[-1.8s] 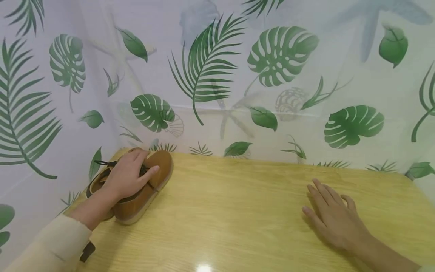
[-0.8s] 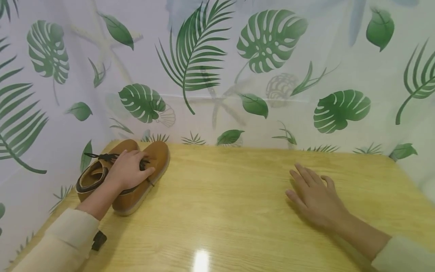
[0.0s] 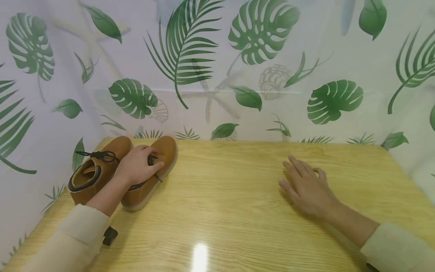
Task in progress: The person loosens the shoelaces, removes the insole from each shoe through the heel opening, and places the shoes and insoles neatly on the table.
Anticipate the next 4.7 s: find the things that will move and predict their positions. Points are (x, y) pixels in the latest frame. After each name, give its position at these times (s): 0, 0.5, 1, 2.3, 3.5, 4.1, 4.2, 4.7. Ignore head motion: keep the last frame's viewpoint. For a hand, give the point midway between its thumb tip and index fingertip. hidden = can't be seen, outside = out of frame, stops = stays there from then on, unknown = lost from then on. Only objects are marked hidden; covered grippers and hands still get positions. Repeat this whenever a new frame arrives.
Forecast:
tan leather shoe with black laces: (150, 173) (153, 174) (159, 177) (174, 179) (188, 180) (193, 181) (195, 182) (212, 191)
left hand: (171, 155) (174, 157) (181, 159) (197, 159) (210, 159) (216, 160) (218, 160) (233, 166)

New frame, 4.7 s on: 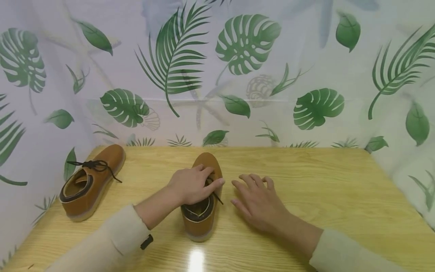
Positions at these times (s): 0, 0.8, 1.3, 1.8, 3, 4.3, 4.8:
tan leather shoe with black laces: (203, 196) (212, 203) (213, 206) (212, 214) (215, 217) (218, 220) (218, 220)
left hand: (224, 171) (228, 170) (221, 175) (211, 181) (213, 185) (217, 188) (217, 187)
right hand: (237, 185) (235, 195) (238, 195) (238, 196) (242, 195) stops

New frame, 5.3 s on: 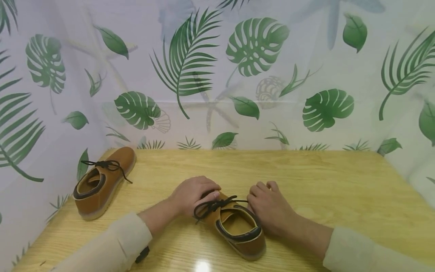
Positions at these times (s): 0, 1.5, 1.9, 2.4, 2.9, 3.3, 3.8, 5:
right hand: (255, 199) (243, 198) (247, 196) (252, 194) (254, 194) (256, 194) (257, 195) (258, 200)

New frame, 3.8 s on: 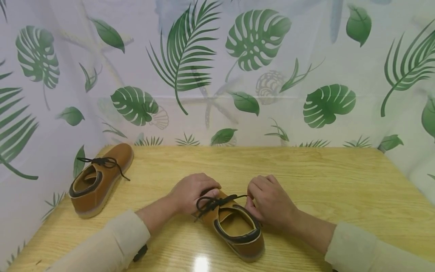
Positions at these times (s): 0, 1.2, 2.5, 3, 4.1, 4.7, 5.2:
right hand: (257, 193) (258, 198) (245, 196) (243, 194) (250, 191) stops

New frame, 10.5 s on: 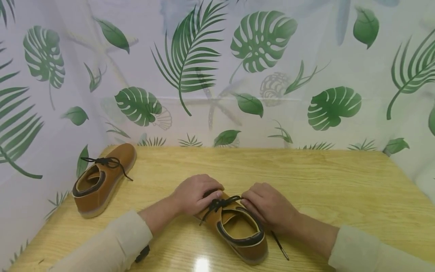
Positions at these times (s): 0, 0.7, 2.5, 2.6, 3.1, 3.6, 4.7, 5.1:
right hand: (246, 196) (250, 196) (258, 197) (258, 196) (259, 197) (261, 199) (263, 204) (262, 203)

